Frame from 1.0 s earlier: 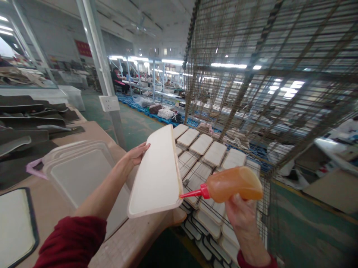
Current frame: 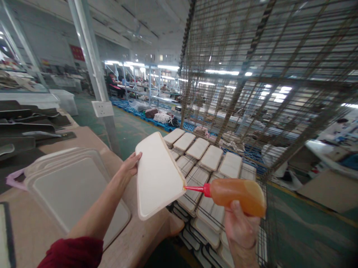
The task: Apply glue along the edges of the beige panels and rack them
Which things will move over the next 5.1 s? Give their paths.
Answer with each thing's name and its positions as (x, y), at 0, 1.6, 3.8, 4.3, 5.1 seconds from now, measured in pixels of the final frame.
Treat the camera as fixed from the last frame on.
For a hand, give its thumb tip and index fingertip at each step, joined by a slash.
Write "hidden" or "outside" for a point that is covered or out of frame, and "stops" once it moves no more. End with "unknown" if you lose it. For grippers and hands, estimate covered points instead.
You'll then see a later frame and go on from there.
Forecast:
beige rounded rectangular panel: (158, 175) (163, 168) (185, 166) (176, 173) (158, 188)
amber glue bottle with red nozzle: (234, 195) (221, 193) (202, 184) (204, 194) (251, 172)
left hand: (146, 153)/(144, 149) (144, 155)/(144, 151) (166, 176)/(164, 167) unknown
right hand: (233, 196)/(243, 184) (220, 196)/(234, 185) (209, 187)/(205, 182) (213, 197)/(208, 192) (255, 179)/(259, 167)

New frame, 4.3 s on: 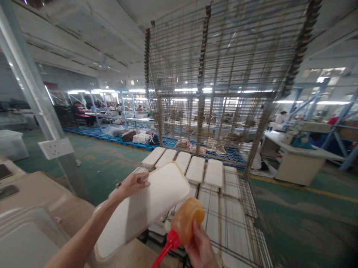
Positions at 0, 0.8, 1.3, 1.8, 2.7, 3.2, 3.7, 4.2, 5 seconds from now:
beige rounded rectangular panel: (150, 207) (126, 238) (127, 237) (132, 235) (138, 232) (142, 230) (145, 232) (145, 234) (146, 229)
amber glue bottle with red nozzle: (186, 221) (219, 184) (223, 191) (224, 196) (227, 197) (220, 194) (215, 195) (211, 198) (205, 204)
right hand: (194, 222)/(190, 216) (222, 190)/(225, 176) (227, 199)/(224, 175) (228, 204)/(224, 178) (226, 200)/(237, 187) (218, 199)/(232, 184) (213, 200)/(225, 185) (209, 203)/(219, 186) (204, 211)/(210, 200)

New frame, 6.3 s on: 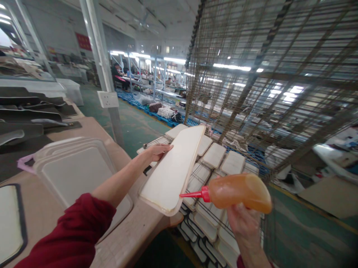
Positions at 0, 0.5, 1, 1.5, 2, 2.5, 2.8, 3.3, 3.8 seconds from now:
beige rounded rectangular panel: (175, 166) (172, 163) (177, 164) (181, 176) (184, 175) (180, 176) (181, 174) (185, 177) (203, 184)
amber glue bottle with red nozzle: hidden (233, 192) (232, 157) (229, 162) (237, 162) (226, 168) (206, 184) (214, 198) (246, 217)
left hand: (176, 148)/(175, 149) (172, 146)/(172, 147) (177, 147)/(175, 147) (182, 157)/(182, 154) (182, 158)/(184, 152) (179, 159)/(182, 152) (181, 160)/(185, 152) (185, 160)/(186, 156) (204, 167)/(203, 161)

